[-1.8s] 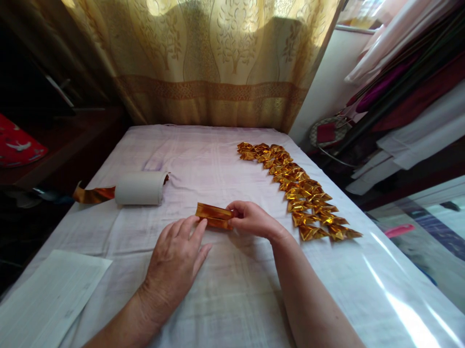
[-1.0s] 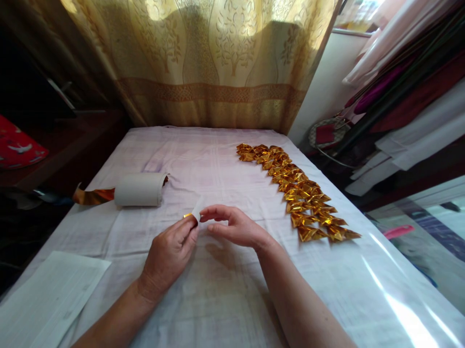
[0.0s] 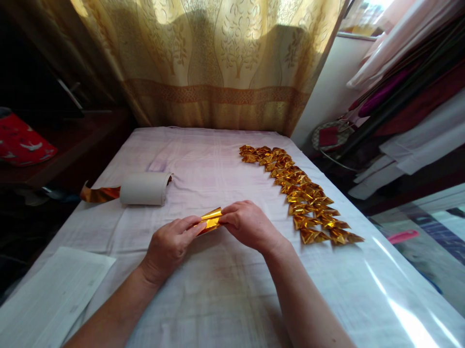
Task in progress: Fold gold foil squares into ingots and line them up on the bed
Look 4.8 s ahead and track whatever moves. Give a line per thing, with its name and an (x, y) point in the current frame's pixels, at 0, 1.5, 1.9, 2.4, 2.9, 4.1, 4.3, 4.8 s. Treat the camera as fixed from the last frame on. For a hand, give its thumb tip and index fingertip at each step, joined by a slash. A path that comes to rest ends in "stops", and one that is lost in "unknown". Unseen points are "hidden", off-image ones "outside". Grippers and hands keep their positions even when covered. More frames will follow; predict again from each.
left hand: (194, 230)/(205, 225) (202, 233)/(198, 229) (217, 249)/(221, 239) (218, 252)/(220, 240) (212, 250)/(215, 243) (201, 264)/(204, 246) (201, 263)/(204, 246) (198, 236)/(198, 226)
right hand: (224, 222)/(219, 226) (228, 226)/(233, 230) (228, 226)/(232, 230) (229, 227)/(232, 223) (232, 229)/(235, 225) (223, 251)/(221, 225) (227, 248)/(226, 224) (225, 233)/(222, 213)

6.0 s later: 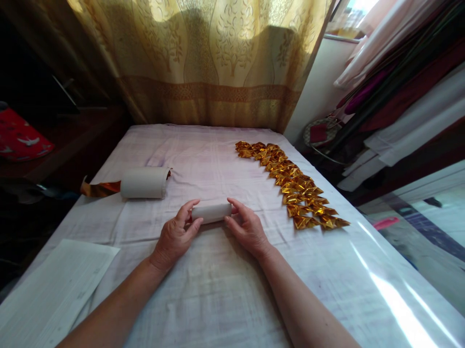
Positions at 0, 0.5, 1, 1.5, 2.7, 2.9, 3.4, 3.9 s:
gold foil sheet with white backing: (211, 213) (215, 222) (215, 218) (212, 219) (212, 223) (211, 223) (211, 219) (207, 217)
left hand: (199, 219)/(197, 201) (198, 218)/(197, 199) (216, 244)/(215, 220) (212, 234)/(212, 219) (205, 231)/(203, 233) (201, 228)/(203, 229) (206, 228)/(209, 225) (220, 246)/(220, 228)
right hand: (228, 217)/(226, 200) (232, 213)/(231, 197) (236, 218)/(229, 200) (222, 230)/(216, 220) (222, 226)/(220, 230) (221, 223)/(221, 226) (218, 217)/(222, 221) (219, 216)/(222, 220)

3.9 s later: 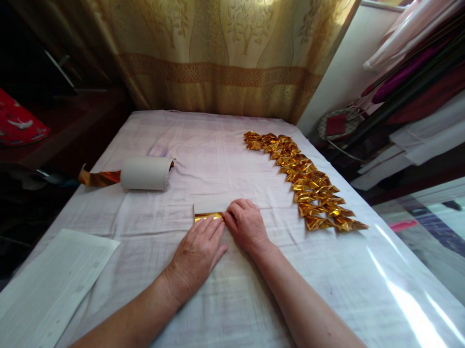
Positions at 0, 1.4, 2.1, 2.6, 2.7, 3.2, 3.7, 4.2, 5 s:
left hand: (224, 244)/(225, 225) (225, 244)/(223, 223) (225, 244)/(223, 221) (223, 248)/(221, 222) (220, 248)/(219, 223) (201, 251)/(203, 226) (203, 248)/(204, 225) (207, 244)/(207, 227) (196, 247)/(200, 233)
right hand: (224, 211)/(227, 216) (231, 211)/(227, 212) (225, 217)/(225, 213) (230, 215)/(224, 211) (230, 215)/(224, 211) (230, 215)/(223, 211) (203, 245)/(200, 220) (219, 238)/(218, 215) (228, 239)/(226, 214)

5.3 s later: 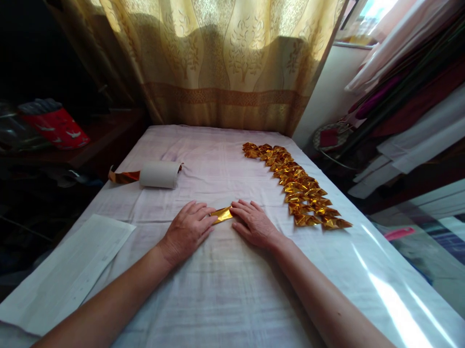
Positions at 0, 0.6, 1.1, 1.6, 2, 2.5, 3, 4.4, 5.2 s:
gold foil sheet with white backing: (220, 212) (223, 207) (224, 206) (222, 206) (221, 206) (220, 209) (222, 209) (229, 207) (228, 205)
left hand: (209, 226)/(215, 219) (216, 222)/(218, 218) (213, 215)/(213, 218) (215, 215)/(211, 218) (215, 215)/(210, 217) (214, 214)/(210, 215) (216, 215)/(211, 211) (225, 218)/(228, 214) (221, 212)/(221, 213)
right hand: (235, 223)/(229, 211) (220, 222)/(216, 220) (224, 214)/(222, 220) (226, 214)/(224, 217) (224, 214)/(221, 217) (225, 216)/(223, 219) (229, 217)/(225, 218) (249, 209)/(240, 205) (238, 208)/(231, 207)

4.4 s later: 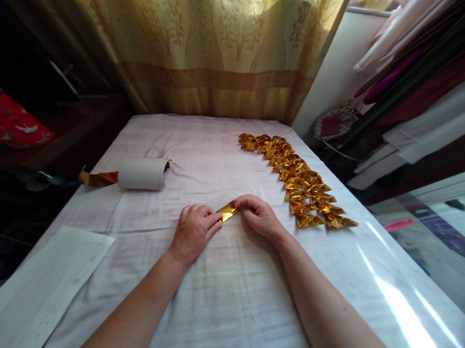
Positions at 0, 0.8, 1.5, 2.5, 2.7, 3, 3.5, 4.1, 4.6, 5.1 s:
gold foil sheet with white backing: (224, 210) (222, 207) (215, 223) stops
left hand: (220, 222)/(222, 217) (215, 216)/(215, 218) (210, 247)/(219, 232) (212, 248)/(221, 233) (213, 248)/(220, 232) (213, 247)/(220, 232) (213, 247)/(219, 233) (212, 249)/(217, 235) stops
right hand: (246, 211)/(236, 208) (233, 210)/(226, 209) (227, 233)/(221, 232) (226, 225)/(228, 231) (228, 226)/(227, 227) (228, 226)/(226, 228) (232, 225)/(225, 226) (225, 226)/(225, 227) (224, 219)/(225, 225) (233, 226)/(229, 224)

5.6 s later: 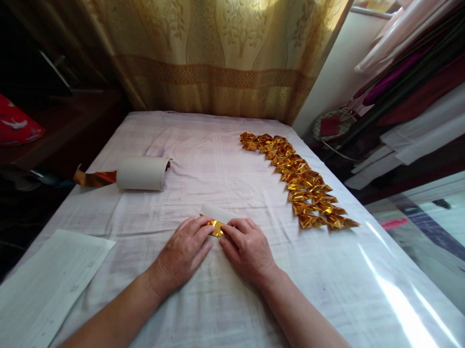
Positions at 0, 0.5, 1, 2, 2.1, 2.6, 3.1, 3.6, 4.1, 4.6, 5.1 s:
gold foil sheet with white backing: (217, 223) (215, 227) (215, 231) (215, 227) (215, 225) (216, 225) (216, 225) (216, 225) (217, 225) (218, 225) (227, 230)
left hand: (207, 241)/(216, 230) (204, 231)/(208, 223) (206, 233)/(207, 230) (203, 228)/(205, 224) (203, 228)/(205, 223) (203, 229)/(211, 223) (203, 229)/(211, 224) (194, 232)/(202, 224) (208, 258)/(211, 229) (219, 227)/(218, 216) (219, 232)/(224, 229)
right hand: (224, 237)/(219, 229) (222, 239)/(222, 230) (225, 233)/(223, 231) (228, 223)/(230, 226) (227, 223)/(231, 227) (227, 225)/(222, 216) (224, 241)/(224, 218) (227, 242)/(229, 218) (227, 242)/(228, 218) (228, 241)/(228, 218) (233, 240)/(229, 223)

